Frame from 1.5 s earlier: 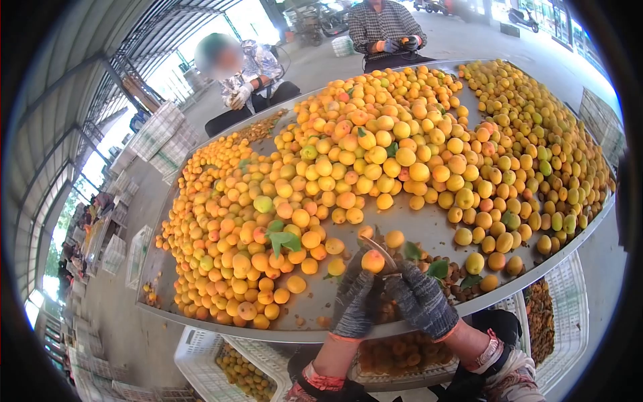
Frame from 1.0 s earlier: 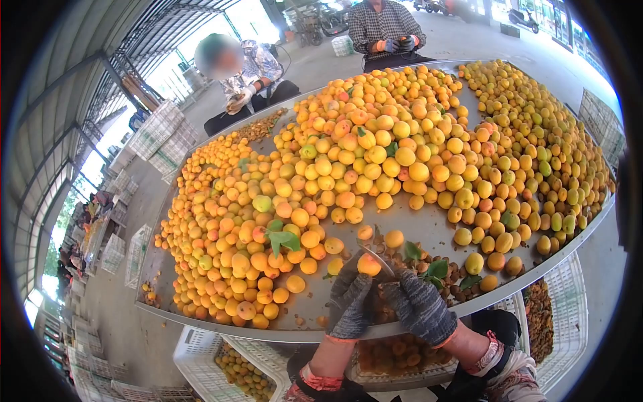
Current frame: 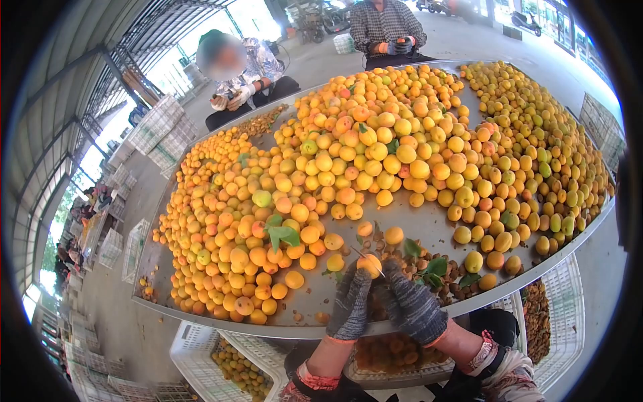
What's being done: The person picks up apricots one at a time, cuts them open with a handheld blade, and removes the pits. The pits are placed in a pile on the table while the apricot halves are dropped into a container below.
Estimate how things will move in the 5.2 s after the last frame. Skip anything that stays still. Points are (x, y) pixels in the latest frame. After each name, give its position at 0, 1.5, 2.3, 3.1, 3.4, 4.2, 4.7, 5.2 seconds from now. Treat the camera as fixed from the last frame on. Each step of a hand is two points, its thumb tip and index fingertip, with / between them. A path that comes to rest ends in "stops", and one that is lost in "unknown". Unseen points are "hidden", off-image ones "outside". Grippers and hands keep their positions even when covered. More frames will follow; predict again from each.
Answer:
curved knife with red handle: (383, 273) (406, 273) (420, 262) (411, 259) (416, 259) (428, 243) (413, 253) (414, 252)
orange apricot with red blush: (369, 266) (393, 282) (391, 283) (388, 276) (375, 274) (415, 342) hidden hidden
yellow apricot: (294, 279) (294, 279) (294, 279) (294, 279) (294, 279) (294, 279) (305, 269) (316, 257)
left hand: (371, 276)/(369, 262) (380, 288)/(388, 277) (378, 290)/(381, 276) (387, 291)/(384, 271) (373, 284)/(367, 271) (414, 353)/(427, 324) (313, 280)/(292, 261) (319, 270)/(306, 252)
right hand: (386, 298)/(386, 267) (396, 297)/(393, 263) (417, 276)/(406, 271) (400, 279)/(399, 261) (407, 274)/(403, 256) (422, 248)/(421, 226) (412, 270)/(413, 250) (410, 267)/(409, 249)

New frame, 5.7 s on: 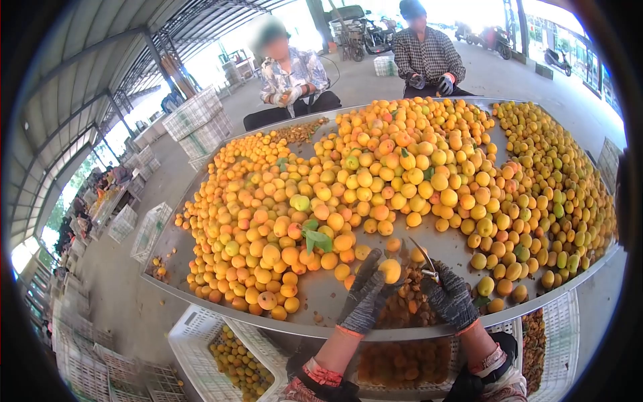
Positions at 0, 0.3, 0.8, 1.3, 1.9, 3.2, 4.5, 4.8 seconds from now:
curved knife with red handle: (432, 269) (434, 270) (421, 286) (414, 293) (411, 296) (410, 288) (415, 292) (407, 292)
yellow apricot: (389, 270) (393, 269) (393, 275) (392, 282) (394, 290) (397, 279) (400, 283) (396, 278)
left hand: (380, 272)/(381, 255) (391, 276)/(394, 259) (389, 281)/(389, 265) (386, 287)/(388, 272) (395, 294)/(396, 281) (394, 284)/(392, 270) (403, 293)/(400, 275) (395, 283)/(393, 272)
right hand: (426, 285)/(427, 265) (430, 286)/(431, 267) (417, 312)/(414, 296) (412, 311)/(412, 295) (415, 323)/(406, 309) (408, 314)/(404, 296) (423, 317)/(413, 305) (409, 311)/(405, 288)

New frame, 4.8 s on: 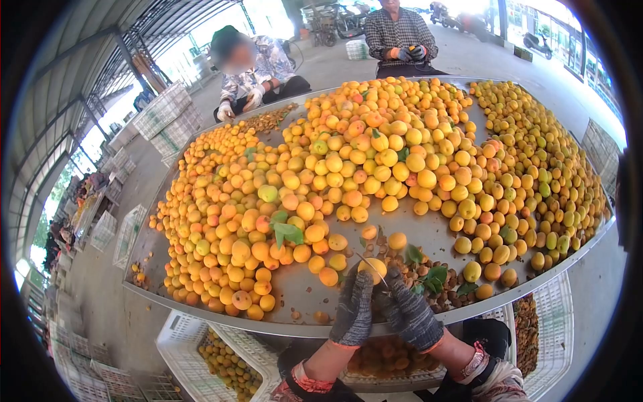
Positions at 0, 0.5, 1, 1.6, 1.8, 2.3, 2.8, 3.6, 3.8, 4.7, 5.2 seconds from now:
curved knife with red handle: (386, 284) (391, 283) (394, 281) (393, 281) (392, 282) (386, 287) (412, 275) (396, 289) (391, 293) (393, 289) (394, 289)
left hand: (371, 278)/(369, 264) (379, 280)/(379, 268) (379, 280)/(378, 266) (377, 278)/(376, 268) (383, 276)/(384, 270) (367, 274)/(367, 270) (391, 288)/(394, 282) (345, 267)/(371, 269) (349, 268)/(368, 272) (382, 288)/(378, 277) (386, 291)/(380, 277)
right hand: (389, 305)/(383, 281) (396, 311)/(387, 293) (402, 310)/(390, 295) (400, 307)/(390, 294) (394, 312)/(388, 288) (386, 318)/(380, 303) (407, 298)/(409, 265) (401, 310)/(395, 297) (395, 314)/(390, 303) stops

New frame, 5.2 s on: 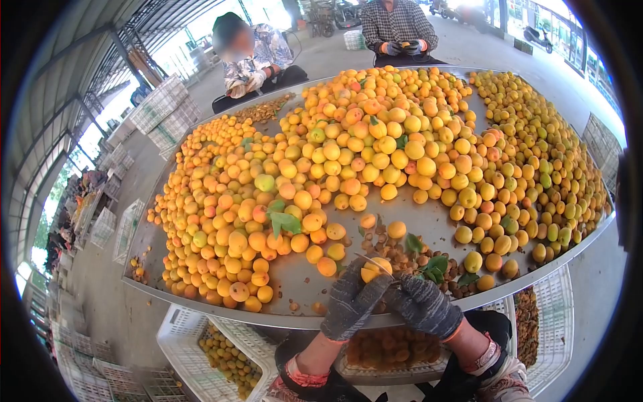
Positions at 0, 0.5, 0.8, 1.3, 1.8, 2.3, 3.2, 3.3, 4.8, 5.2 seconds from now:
curved knife with red handle: (394, 279) (391, 281) (391, 281) (384, 275) (411, 268) (430, 258) (423, 260) (424, 260) (449, 233) (431, 258)
yellow apricot: (376, 270) (378, 273) (374, 266) (375, 266) (386, 274) (399, 277) (396, 273) (395, 268) (374, 274) (378, 275)
left hand: (385, 282)/(379, 267) (384, 280)/(379, 264) (381, 273)/(376, 260) (381, 273)/(378, 260) (388, 282)/(387, 271) (392, 290)/(393, 276) (398, 291)/(395, 268) (397, 287)/(393, 266) (361, 269)/(368, 262) (380, 280)/(367, 260)
right hand: (397, 310)/(385, 295) (396, 312)/(384, 299) (395, 306)/(390, 287) (391, 313)/(381, 296) (402, 289)/(405, 263) (414, 278)/(411, 264) (412, 276)/(409, 262) (408, 281)/(408, 263) (419, 235)/(420, 220) (396, 253)/(401, 238)

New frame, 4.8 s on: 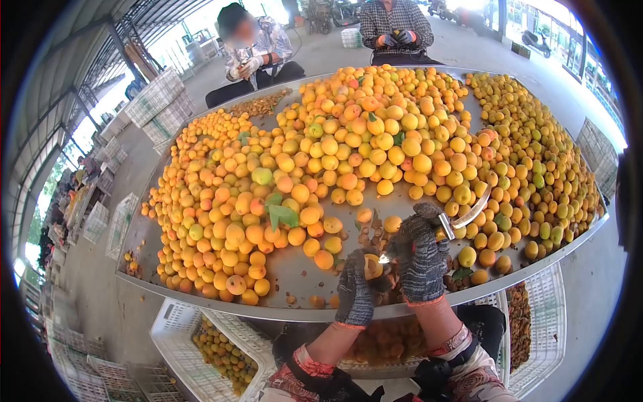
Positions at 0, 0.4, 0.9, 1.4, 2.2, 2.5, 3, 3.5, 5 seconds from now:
curved knife with red handle: (446, 226) (429, 250) (438, 243) (417, 252) (436, 219) (415, 207) (444, 228) (441, 226) (418, 253)
yellow apricot: (372, 266) (375, 268) (377, 268) (381, 275) (379, 269) (384, 273) (381, 264) (383, 273) (378, 263)
left hand: (359, 262)/(365, 255) (377, 273)/(365, 253) (378, 281)/(362, 252) (376, 276)/(367, 253) (381, 274)/(365, 250) (383, 275)/(372, 252) (374, 258)/(380, 255) (387, 281)/(373, 251) (365, 247)/(377, 250)
right hand: (418, 227)/(418, 213) (395, 245)/(400, 230) (399, 241)/(408, 227) (386, 248)/(390, 233) (405, 218)/(408, 212) (400, 222)/(394, 213) (411, 238)/(407, 226) (424, 216)/(425, 218) (395, 268)/(398, 247)

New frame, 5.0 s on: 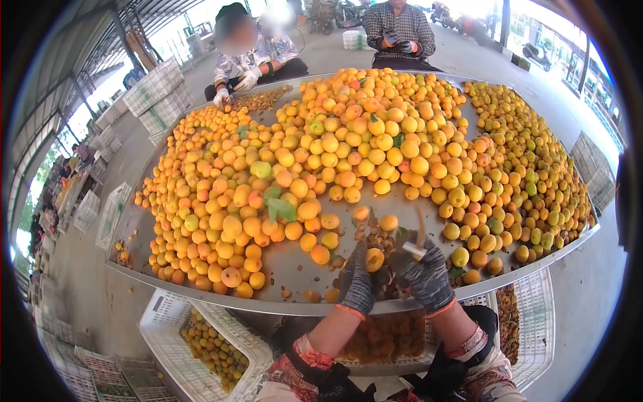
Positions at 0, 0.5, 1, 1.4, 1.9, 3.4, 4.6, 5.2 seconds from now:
curved knife with red handle: (416, 249) (422, 247) (424, 246) (426, 246) (423, 242) (391, 271) (384, 263) (368, 260)
yellow apricot: (374, 260) (378, 264) (421, 326) hidden hidden hidden hidden hidden
orange apricot: (320, 254) (320, 254) (320, 254) (323, 252) (351, 235) (367, 258) (366, 250) (360, 254)
left hand: (363, 243)/(374, 246) (372, 253)/(379, 249) (367, 261)/(359, 245) (332, 256)/(316, 245) (351, 245)/(345, 222) (366, 265)/(367, 247) (362, 256)/(364, 244) (366, 259)/(367, 248)
right hand: (393, 263)/(397, 243) (409, 259)/(410, 248) (415, 260)/(416, 247) (416, 260)/(419, 245) (418, 258)/(419, 244) (396, 300)/(384, 284) (386, 286)/(377, 271) (370, 288)/(367, 266)

